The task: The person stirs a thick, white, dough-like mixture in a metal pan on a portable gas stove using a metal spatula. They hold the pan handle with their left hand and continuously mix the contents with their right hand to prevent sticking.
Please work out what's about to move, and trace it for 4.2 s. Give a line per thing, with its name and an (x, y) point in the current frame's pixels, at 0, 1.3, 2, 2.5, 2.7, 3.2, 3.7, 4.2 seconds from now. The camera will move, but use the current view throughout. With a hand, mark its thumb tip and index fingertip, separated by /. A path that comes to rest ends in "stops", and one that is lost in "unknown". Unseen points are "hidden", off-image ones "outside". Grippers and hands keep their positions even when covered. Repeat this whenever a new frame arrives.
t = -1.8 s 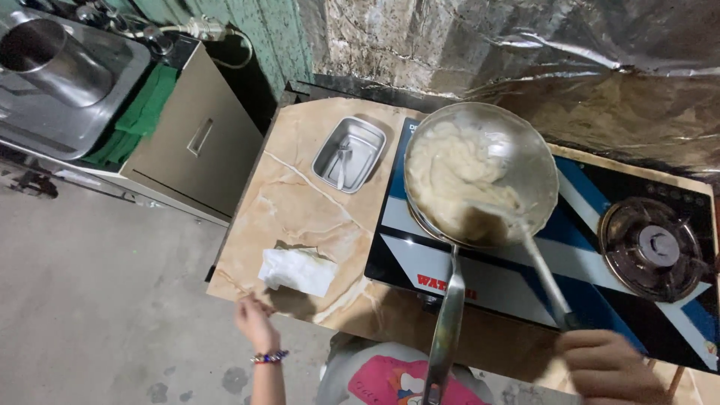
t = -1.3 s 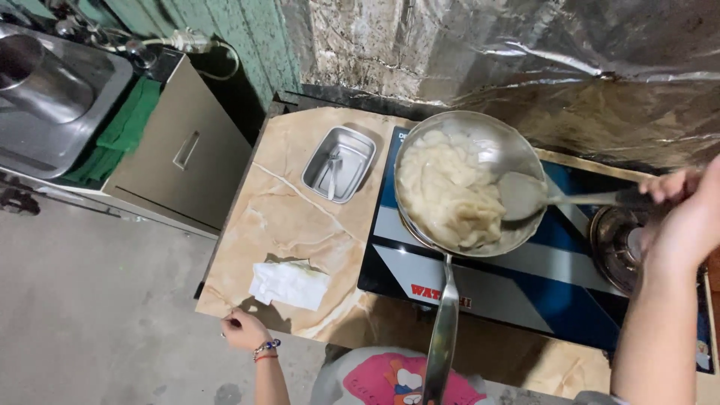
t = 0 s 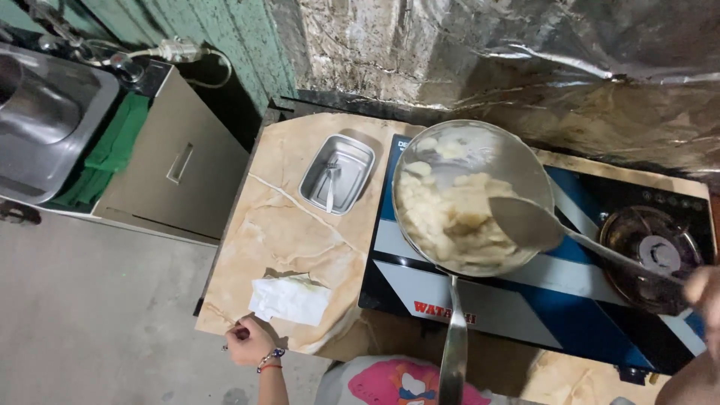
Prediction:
metal spatula with black grip: (591, 245) (530, 195) (579, 225) (572, 229) (575, 230) (569, 225) (511, 235) (557, 295)
right hand: (693, 323)/(705, 331) (598, 217)/(595, 230) (685, 292)/(686, 305) (657, 270)/(639, 244) (647, 259)/(647, 244) (698, 235)/(683, 253) (542, 314)/(559, 324) outside

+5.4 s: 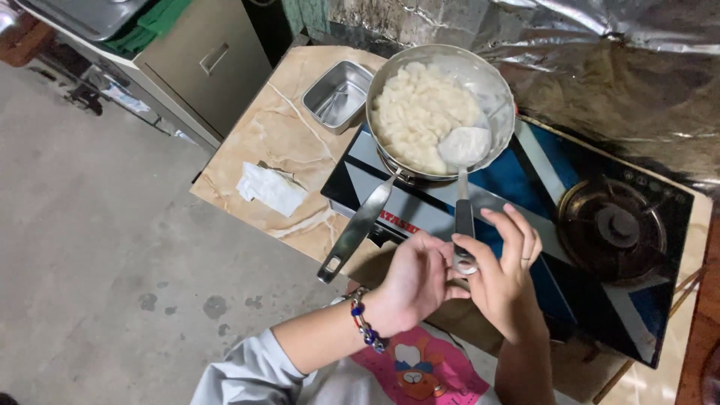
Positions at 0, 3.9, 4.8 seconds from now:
metal spatula with black grip: (464, 186) (431, 68) (443, 16)
left hand: (454, 250)/(460, 263) (439, 26)/(415, 80) outside
right hand: (470, 255)/(457, 241) (499, 337)/(497, 348) unknown

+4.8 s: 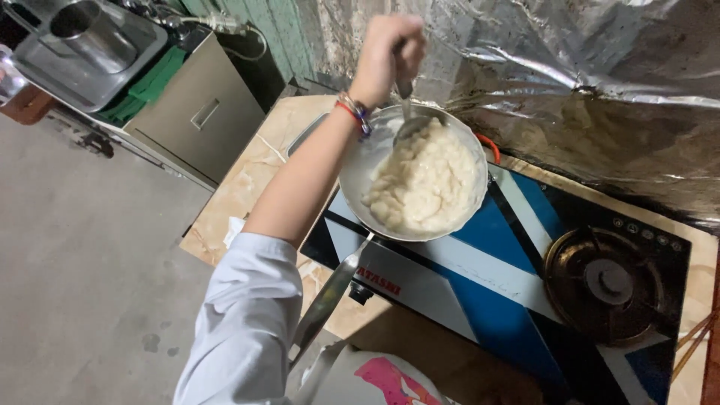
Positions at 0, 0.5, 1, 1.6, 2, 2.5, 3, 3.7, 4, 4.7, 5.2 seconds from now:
metal pan with long handle: (414, 171) (414, 171) (414, 171) (414, 171) (429, 200) (422, 177) (423, 176) (429, 176) (427, 176) (424, 198) (427, 191)
metal spatula with black grip: (406, 107) (467, 165) (392, 235) (410, 187) (418, 170) (353, 154) (385, 117) (387, 161) (391, 206) (412, 222) (489, 179)
left hand: (419, 19)/(404, 63) (467, 186)/(430, 192) (373, 288)/(336, 260) (408, 219)/(371, 228) (423, 191)/(384, 206) (357, 103)/(343, 144) (372, 29)/(368, 64) (374, 182)/(372, 188) (421, 261)/(397, 272) (440, 286)/(410, 257) (447, 343)/(447, 356)

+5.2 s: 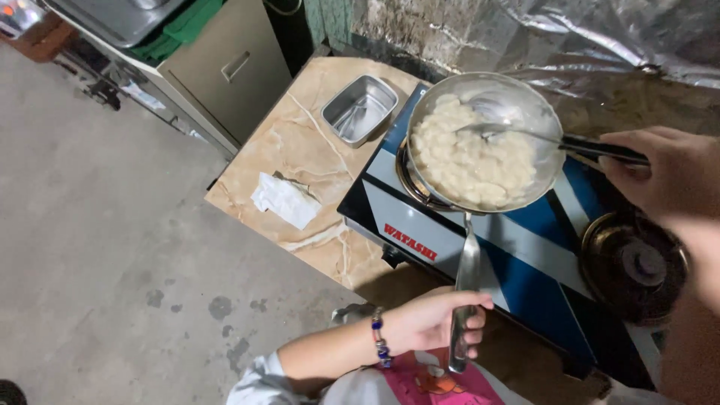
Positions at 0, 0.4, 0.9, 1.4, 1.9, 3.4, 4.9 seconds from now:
metal pan with long handle: (486, 143) (470, 134) (458, 121) (477, 144) (462, 145) (458, 134) (455, 128)
metal spatula with black grip: (546, 138) (563, 151) (516, 120) (560, 147) (571, 126) hidden (533, 132)
left hand: (490, 297)/(489, 309) (398, 265)/(394, 271) (364, 247)/(350, 251) (326, 166)/(321, 169) (301, 125)/(292, 139) (296, 148)/(298, 148) (291, 161)/(295, 166)
right hand: (604, 155)/(606, 137) (639, 203)/(636, 169) (569, 148)/(556, 121) (622, 178)/(618, 148) (650, 156)/(652, 124) unknown

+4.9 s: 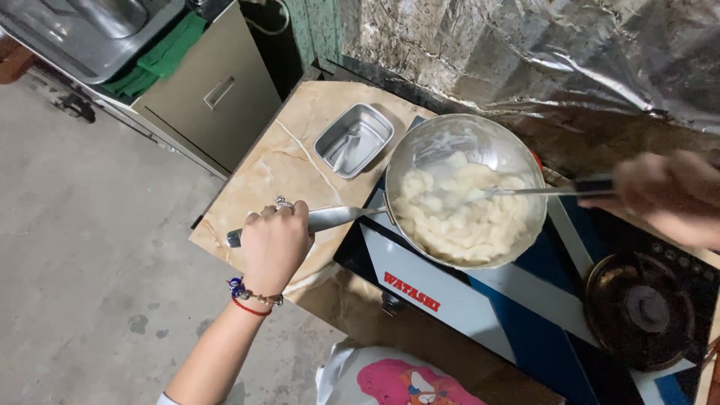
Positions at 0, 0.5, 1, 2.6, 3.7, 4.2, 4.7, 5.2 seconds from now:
metal spatula with black grip: (546, 191) (546, 212) (553, 207) (564, 217) (528, 250) (554, 223) (584, 158) (525, 155)
left hand: (289, 224)/(293, 230) (287, 229)/(293, 236) (285, 230)/(291, 239) (286, 231)/(292, 238) (292, 231)/(294, 240) (302, 235)/(296, 246) (301, 239)/(299, 243) (288, 246)/(297, 251)
right hand: (616, 209)/(621, 197) (583, 233)/(616, 211) (616, 232)/(648, 213) (674, 249)/(652, 248) (571, 303)/(569, 333) (617, 292)/(629, 295) (638, 177)/(676, 170) (567, 163)/(624, 146)

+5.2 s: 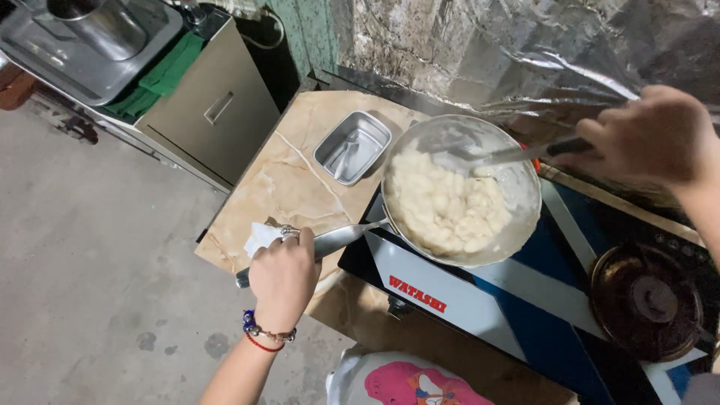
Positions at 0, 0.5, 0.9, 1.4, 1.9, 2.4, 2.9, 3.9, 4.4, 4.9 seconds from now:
metal spatula with black grip: (518, 155) (601, 153) (559, 175) (550, 191) (542, 257) (538, 215) (561, 168) (541, 228) (532, 213) (571, 174)
left hand: (290, 257)/(299, 261) (308, 275)/(311, 276) (319, 291)/(321, 285) (320, 286)/(321, 287) (315, 289)/(321, 290) (338, 299)/(327, 291) (390, 347)/(395, 339) (392, 350)/(402, 338) (395, 349)/(405, 337) (397, 354)/(406, 339)
right hand: (558, 161)/(613, 141) (682, 172)/(647, 174) (606, 182)/(658, 172) (609, 209)/(647, 190) (591, 273)/(626, 294) (626, 270)/(609, 223) (630, 210)/(635, 169) (630, 279)/(610, 235) (619, 261)/(577, 232) (630, 191)/(630, 179)

